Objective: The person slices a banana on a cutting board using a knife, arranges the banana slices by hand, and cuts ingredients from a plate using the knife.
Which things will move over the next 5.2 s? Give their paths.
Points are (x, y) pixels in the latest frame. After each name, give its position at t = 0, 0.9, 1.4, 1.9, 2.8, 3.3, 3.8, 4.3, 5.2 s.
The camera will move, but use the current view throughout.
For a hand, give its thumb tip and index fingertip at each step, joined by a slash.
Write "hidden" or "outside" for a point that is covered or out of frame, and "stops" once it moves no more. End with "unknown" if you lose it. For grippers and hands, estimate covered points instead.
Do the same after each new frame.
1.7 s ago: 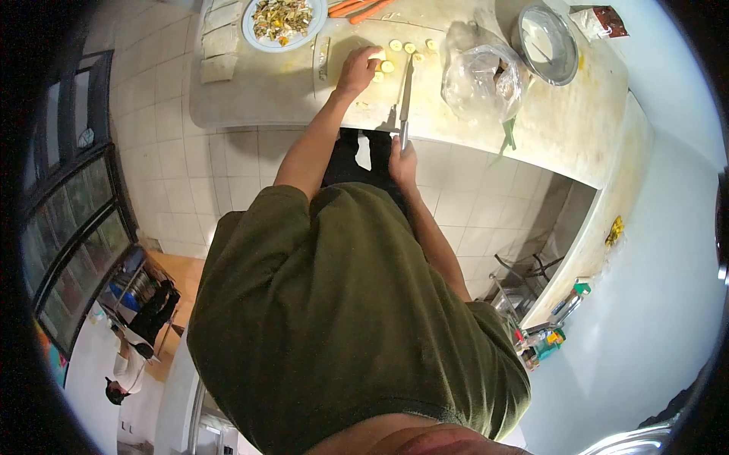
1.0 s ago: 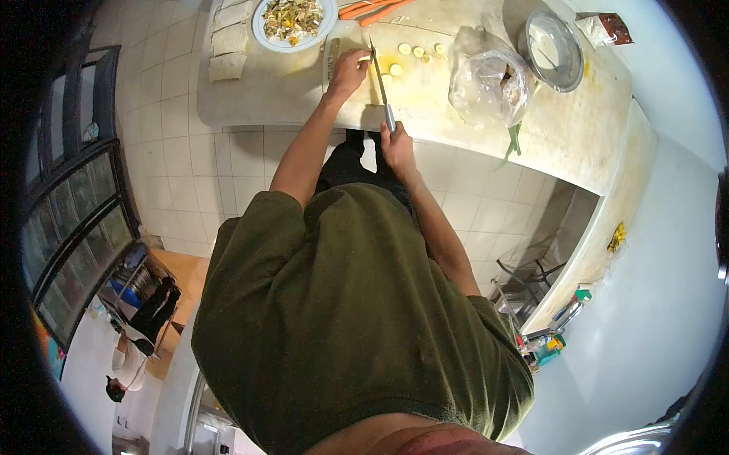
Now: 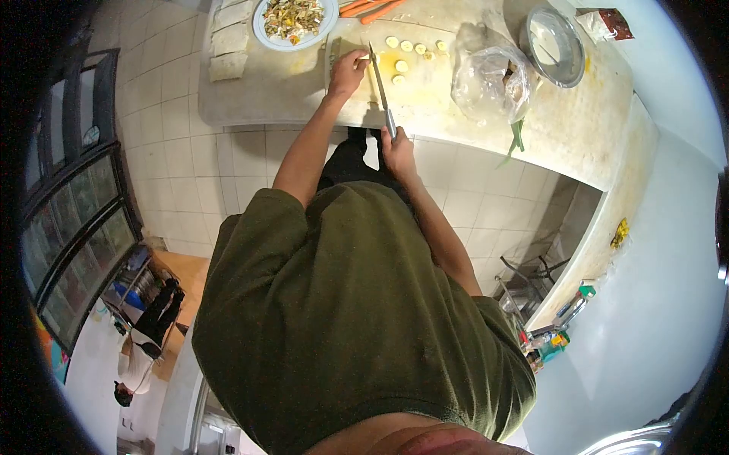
steel kitchen knife: (383, 94) (389, 99) (380, 93) (393, 94) (377, 89) (390, 98) (394, 102) (406, 101) (417, 141)
peeled banana piece: (363, 57) (365, 55) (362, 58) (363, 56) (363, 55) (363, 48) (374, 47) (387, 69) (371, 75)
left hand: (367, 61)/(367, 53) (368, 62)/(367, 52) (365, 59)/(363, 52) (364, 60)/(363, 51) (363, 59)/(362, 52) (367, 59)/(364, 52) (382, 56)/(380, 51) (398, 70)/(387, 58) (374, 79)/(369, 70)
right hand: (384, 128)/(393, 137) (390, 135)/(396, 140) (382, 129)/(390, 130) (387, 126)/(393, 135) (379, 122)/(388, 126) (387, 125)/(385, 138) (392, 134)/(400, 138) (405, 140)/(415, 142) (412, 181)/(423, 179)

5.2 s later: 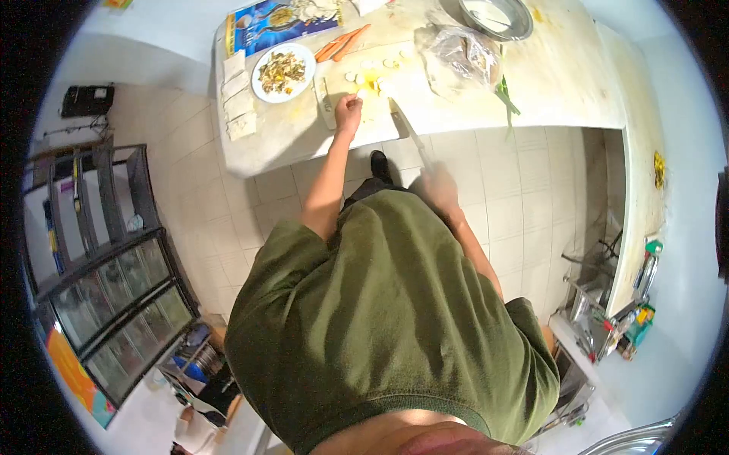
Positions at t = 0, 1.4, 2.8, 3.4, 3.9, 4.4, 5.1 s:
steel kitchen knife: (412, 134) (445, 167) (371, 112) (363, 120) (364, 119) (367, 120) (381, 115)
peeled banana piece: (357, 98) hidden (340, 105) (339, 107) (340, 104) (343, 103) (344, 99)
left hand: (360, 99)/(354, 95) (345, 197)/(344, 195) (347, 104)/(338, 97) (345, 104)/(340, 102) (344, 103)/(341, 100) (347, 102)/(345, 99) (348, 94)/(344, 93)
right hand: (422, 171)/(434, 169) (459, 195)/(463, 198) (383, 131)/(392, 140) (378, 138)/(386, 145) (378, 139)/(388, 144) (375, 142)/(385, 146) (394, 128)/(402, 145)

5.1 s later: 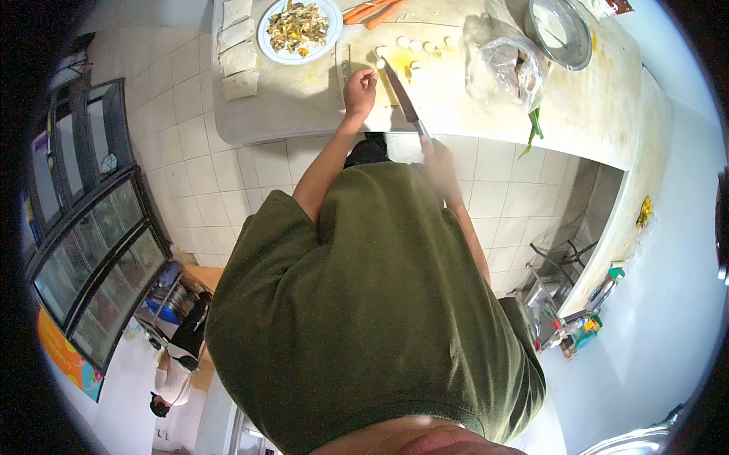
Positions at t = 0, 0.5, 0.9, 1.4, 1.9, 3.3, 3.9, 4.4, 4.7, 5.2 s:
steel kitchen knife: (409, 109) (425, 108) (441, 103) (449, 120) (451, 117) (468, 60) stops
peeled banana piece: (369, 77) (402, 73) (406, 72) (416, 98) hidden hidden hidden hidden hidden hidden
left hand: (376, 74)/(371, 70) (413, 74)/(400, 72) (415, 74)/(401, 69) (418, 95)/(406, 95) (416, 98)/(403, 98) (365, 77)/(354, 60) (347, 91)/(335, 77) stops
right hand: (424, 137)/(425, 151) (441, 146)/(445, 152) (476, 148)/(487, 140) (496, 152)/(496, 144) (503, 149)/(502, 144) (467, 102)/(468, 81) (468, 95)/(469, 84) stops

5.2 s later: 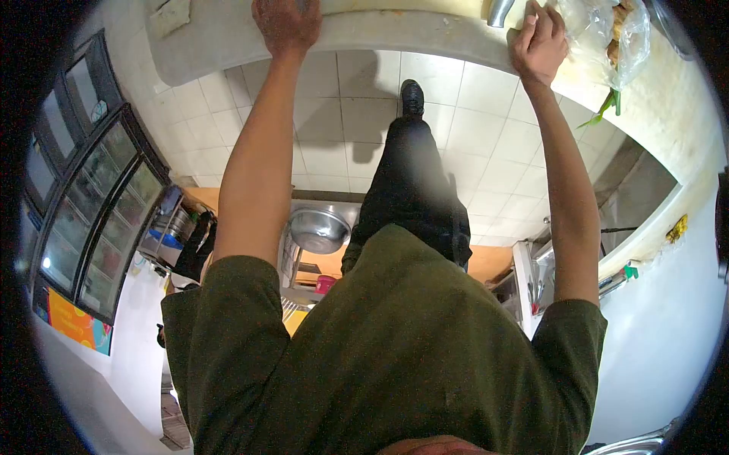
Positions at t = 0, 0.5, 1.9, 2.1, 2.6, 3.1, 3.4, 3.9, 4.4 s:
right hand: (534, 23)/(541, 5) (527, 16)/(532, 0) (527, 16)/(533, 1) (525, 18)/(535, 6) outside outside outside outside outside

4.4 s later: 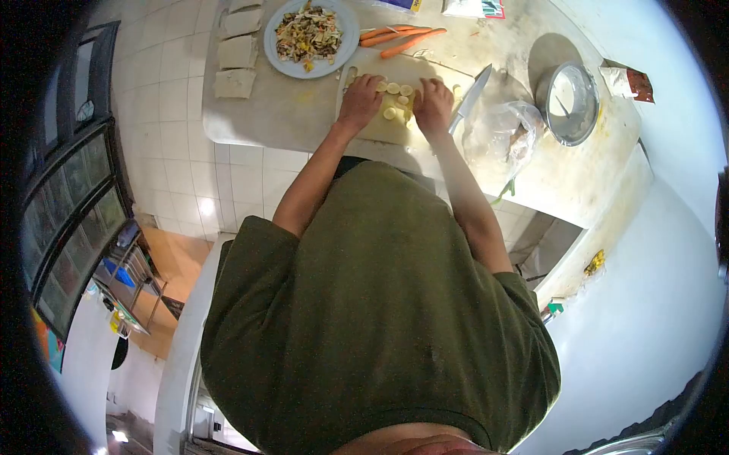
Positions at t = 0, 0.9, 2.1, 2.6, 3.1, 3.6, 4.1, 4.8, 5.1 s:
round banana slice: (390, 114) (390, 114) (369, 95) (367, 93) (357, 80) hidden hidden hidden hidden
left hand: (382, 95)/(381, 79) (382, 94)/(382, 80) (373, 105)/(364, 95) (371, 104)/(363, 93) (372, 92)/(360, 79) (381, 93)/(366, 76) (394, 98)/(373, 74) (396, 94)/(381, 73) (398, 96)/(398, 74)
right hand: (417, 93)/(423, 78) (414, 99)/(425, 92) (430, 95)/(436, 82) (433, 110)/(445, 96) (428, 113)/(434, 100) (432, 113)/(437, 101) (428, 101)/(433, 85) (417, 100)/(415, 87) (431, 103)/(437, 87)

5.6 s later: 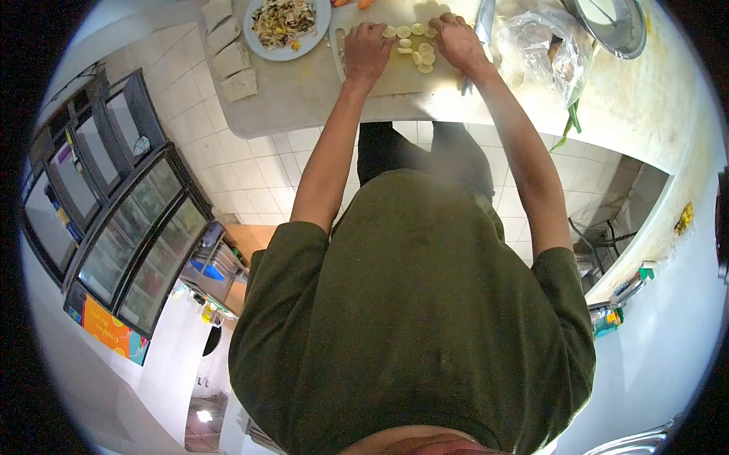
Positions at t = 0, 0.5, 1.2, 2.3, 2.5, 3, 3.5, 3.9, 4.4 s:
left hand: (394, 40)/(384, 27) (406, 62)/(402, 53) (360, 49)/(353, 52) (367, 68)/(355, 47) (365, 65)/(355, 46) (352, 74)/(347, 57) (377, 80)/(366, 66) (384, 90)/(370, 77) (367, 106)/(352, 98)
right hand: (439, 38)/(431, 21) (428, 71)/(430, 57) (400, 71)/(403, 58) (396, 45)/(411, 42) (390, 56)/(406, 52) (366, 74)/(375, 69) (433, 60)/(430, 44) (429, 56)/(427, 45) (401, 86)/(401, 72)

